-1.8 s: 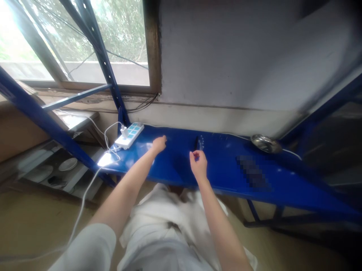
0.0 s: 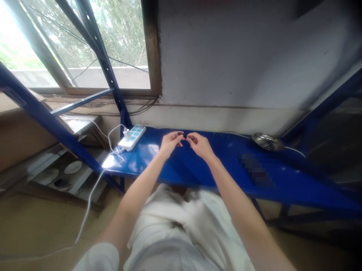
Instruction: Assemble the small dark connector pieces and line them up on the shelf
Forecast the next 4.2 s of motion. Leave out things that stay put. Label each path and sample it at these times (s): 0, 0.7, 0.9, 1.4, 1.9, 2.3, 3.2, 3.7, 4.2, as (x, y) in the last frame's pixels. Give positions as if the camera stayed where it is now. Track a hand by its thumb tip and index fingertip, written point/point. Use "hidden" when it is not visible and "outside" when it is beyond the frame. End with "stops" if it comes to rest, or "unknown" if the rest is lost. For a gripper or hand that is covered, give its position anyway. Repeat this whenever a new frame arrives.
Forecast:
small dark connector sleeve: (182, 135) (197, 148) (197, 150) (195, 152) (195, 151) (183, 136) (180, 141) (185, 141) (166, 142)
small silver-tipped connector insert: hidden (204, 151) (203, 151) (203, 154) (204, 155) (199, 141) (191, 142) (189, 143) (167, 144)
left hand: (184, 135)/(183, 134) (201, 150)/(198, 149) (200, 151)/(198, 153) (198, 155)/(195, 150) (195, 152)/(196, 151) (189, 135)/(188, 135) (187, 141)/(185, 138) (188, 142)/(187, 144) (167, 144)/(167, 145)
right hand: (187, 139)/(186, 138) (206, 152)/(206, 152) (204, 154)/(204, 155) (203, 155)/(203, 155) (203, 155)/(204, 156) (200, 146)/(200, 147) (191, 144)/(191, 144) (190, 145)/(189, 144) (202, 146)/(200, 145)

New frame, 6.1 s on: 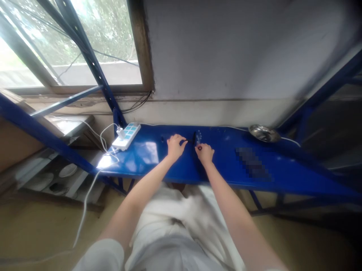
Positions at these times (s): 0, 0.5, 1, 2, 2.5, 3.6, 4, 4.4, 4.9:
small dark connector sleeve: (184, 142) (180, 141) (183, 141) (165, 136) stops
small dark connector sleeve: hidden hidden hidden hidden hidden hidden (194, 140) (191, 142) (179, 142)
small silver-tipped connector insert: (197, 148) (191, 142) (188, 143) (166, 139) stops
left hand: (186, 141)/(186, 141) (182, 140)/(182, 140) (185, 143)/(185, 142) (165, 136)/(165, 136) (165, 136)/(165, 136) (179, 129)/(180, 125) (191, 146)/(195, 137) (190, 144)/(192, 144) (179, 142)/(177, 142)
right hand: (197, 147)/(197, 149) (191, 144)/(192, 148) (190, 144)/(190, 147) (199, 147)/(197, 145) (199, 147)/(197, 146) (200, 147)/(199, 146) (201, 147)/(200, 145) (199, 148)/(199, 145) (195, 147)/(196, 144)

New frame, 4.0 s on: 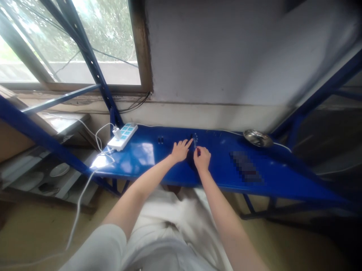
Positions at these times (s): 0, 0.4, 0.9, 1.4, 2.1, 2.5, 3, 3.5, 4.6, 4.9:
small dark connector sleeve: (191, 143) (187, 144) (175, 144) (173, 144) (172, 143) (175, 142) (178, 136) (167, 138) (165, 139) (168, 139)
small silver-tipped connector insert: hidden (195, 148) (193, 147) (190, 139) (183, 140) (184, 140) (182, 137) (166, 142) (166, 142) (171, 141)
left hand: (187, 149)/(192, 140) (186, 147)/(188, 147) (176, 144)/(174, 144) (173, 144)/(172, 144) (172, 144)/(171, 143) (175, 143)/(174, 141) (180, 135)/(179, 134) (169, 137)/(167, 138) (165, 138)/(166, 137) (169, 137)/(171, 133)
right hand: (197, 150)/(196, 148) (195, 151)/(195, 148) (191, 150)/(192, 147) (192, 144)/(191, 144) (189, 139)/(188, 142) (187, 138)/(188, 141) (189, 136)/(189, 137) (201, 146)/(200, 143) (199, 147)/(199, 146) (200, 147)/(199, 146)

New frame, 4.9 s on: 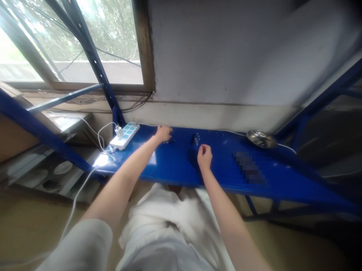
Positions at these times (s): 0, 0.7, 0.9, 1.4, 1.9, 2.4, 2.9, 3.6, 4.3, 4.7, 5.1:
small dark connector sleeve: hidden (193, 138) (190, 140) (180, 145) (180, 146) (180, 145) (183, 148) (180, 138) stops
small silver-tipped connector insert: hidden (198, 144) (198, 144) (197, 145) (189, 147) (187, 145) (186, 148) (179, 142) stops
left hand: (171, 136)/(173, 132) (190, 144)/(194, 140) (188, 141)/(191, 141) (181, 145)/(180, 144) (181, 146)/(180, 145) (179, 146)/(179, 144) (184, 149)/(185, 147) (173, 149)/(175, 151) (173, 149)/(176, 152) stops
right hand: (202, 147)/(201, 146) (201, 148)/(200, 146) (199, 148)/(199, 147) (196, 144)/(197, 145) (189, 147)/(189, 149) (190, 147)/(189, 150) (188, 148)/(187, 150) (178, 142)/(179, 142) (179, 146)/(180, 144) (198, 144)/(199, 144) (196, 142)/(197, 143)

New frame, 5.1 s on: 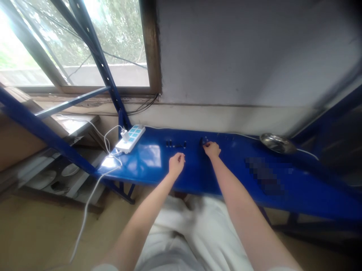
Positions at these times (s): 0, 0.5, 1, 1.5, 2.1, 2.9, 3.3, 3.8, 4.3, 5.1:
small dark connector sleeve: hidden (202, 141) (203, 141) (202, 143) (201, 145) (199, 150) (198, 146) (194, 144) (189, 144) (189, 144)
small silver-tipped connector insert: (206, 145) (210, 148) (212, 147) (210, 149) (207, 152) (203, 153) (198, 150) (193, 147) (189, 147) (188, 147)
left hand: (183, 155)/(186, 158) (199, 155)/(202, 143) (200, 146)/(203, 142) (203, 145)/(204, 143) (204, 147)/(204, 145) (201, 153)/(202, 151) (185, 153)/(186, 155) stops
right hand: (204, 146)/(205, 146) (208, 150)/(209, 152) (210, 151)/(210, 152) (208, 151)/(209, 152) (206, 153)/(206, 154) (205, 154)/(203, 154) (196, 149)/(197, 149) (192, 148)/(192, 148) (188, 149)/(189, 149) (188, 149)/(188, 148)

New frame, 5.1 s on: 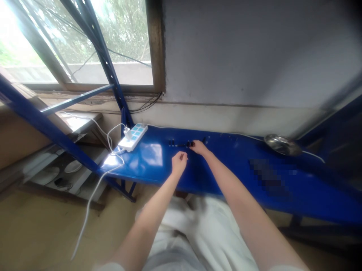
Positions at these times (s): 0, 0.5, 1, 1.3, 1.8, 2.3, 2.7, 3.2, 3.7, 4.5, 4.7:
small dark connector sleeve: hidden hidden (205, 140) (200, 142) (205, 144) (198, 148) (189, 145) (190, 145) (196, 147) (197, 144) (197, 144)
small silver-tipped connector insert: (209, 138) (209, 138) (209, 138) (204, 140) (204, 144) (201, 150) (201, 144) (200, 145) (202, 147) (196, 147) (197, 147)
left hand: (186, 154)/(188, 157) (185, 154)/(187, 157) (186, 154)/(188, 157) (187, 154)/(189, 157) (191, 153)/(193, 149) (197, 149)/(200, 147) (189, 143)/(188, 141) (191, 145)/(189, 143) (200, 148)/(199, 145) (183, 153)/(184, 153) (182, 153)/(184, 154)
right hand: (191, 148)/(191, 148) (199, 147)/(200, 146) (201, 143)/(207, 141) (200, 142)/(201, 142) (202, 146)/(202, 146) (199, 150)/(198, 152) (200, 148)/(199, 149) (202, 146)/(199, 145) (203, 148)/(201, 143) (195, 148)/(196, 147) (195, 149)/(197, 147)

